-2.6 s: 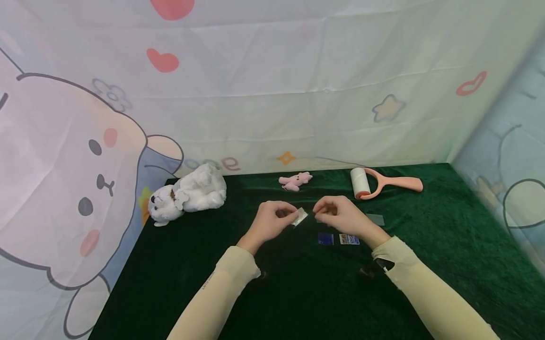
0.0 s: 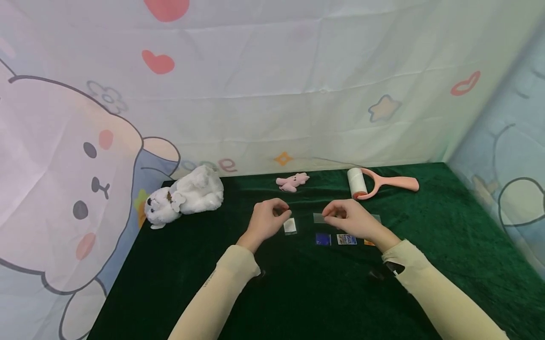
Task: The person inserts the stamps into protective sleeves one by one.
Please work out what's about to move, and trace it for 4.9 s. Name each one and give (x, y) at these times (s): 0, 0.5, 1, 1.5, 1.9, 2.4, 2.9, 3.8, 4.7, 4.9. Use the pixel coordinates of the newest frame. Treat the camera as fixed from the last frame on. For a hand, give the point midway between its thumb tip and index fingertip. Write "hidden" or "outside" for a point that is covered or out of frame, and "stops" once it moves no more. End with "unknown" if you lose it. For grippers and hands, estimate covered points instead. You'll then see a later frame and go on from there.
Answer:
dark blue stamp: (323, 240) (323, 240) (323, 240) (325, 239) (327, 237) (331, 228) (340, 224) (337, 219) (322, 215) (319, 214)
clear plastic sleeve: (319, 218) (319, 218) (319, 218) (319, 218) (319, 218) (323, 217) (323, 217) (317, 215) (302, 222) (302, 221)
left hand: (287, 207) (299, 210) (308, 209) (313, 207) (317, 208) (319, 214) (321, 211) (311, 209) (298, 215) (297, 216)
right hand: (319, 214) (326, 222) (323, 230) (321, 232) (322, 233) (327, 229) (336, 223) (334, 215) (321, 209) (319, 209)

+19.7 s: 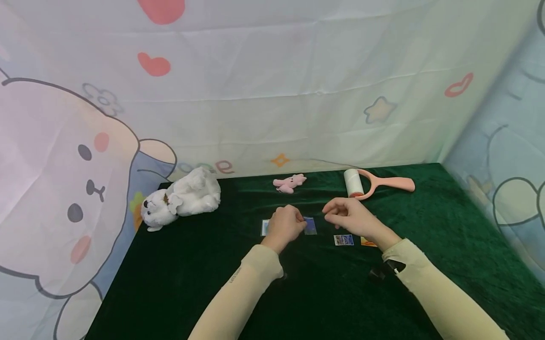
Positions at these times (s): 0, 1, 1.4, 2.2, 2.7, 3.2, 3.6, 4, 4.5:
white-bordered picture stamp: (344, 240) (344, 240) (344, 240) (344, 240) (346, 239) (356, 235) (360, 234) stops
left hand: (301, 219) (307, 214) (313, 211) (322, 208) (328, 209) (335, 212) stops
right hand: (320, 212) (332, 217) (337, 223) (340, 231) (343, 232) (349, 226) (356, 225) stops

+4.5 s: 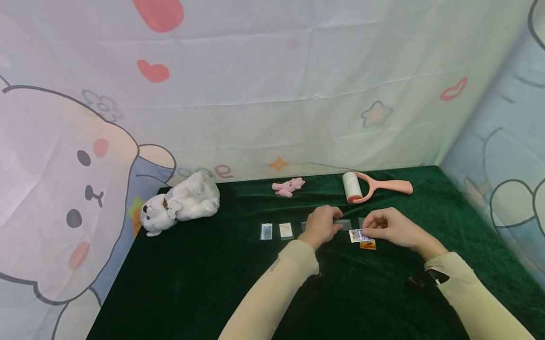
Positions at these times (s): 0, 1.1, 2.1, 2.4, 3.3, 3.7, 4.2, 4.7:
white-bordered picture stamp: (359, 235) (351, 220) (328, 217) (325, 217) stops
clear plastic sleeve: (343, 225) (329, 222) (302, 225) (298, 226) (303, 220) stops
left hand: (337, 217) (322, 213) (300, 215) stops
right hand: (355, 227) (349, 212) (328, 210) (325, 211) stops

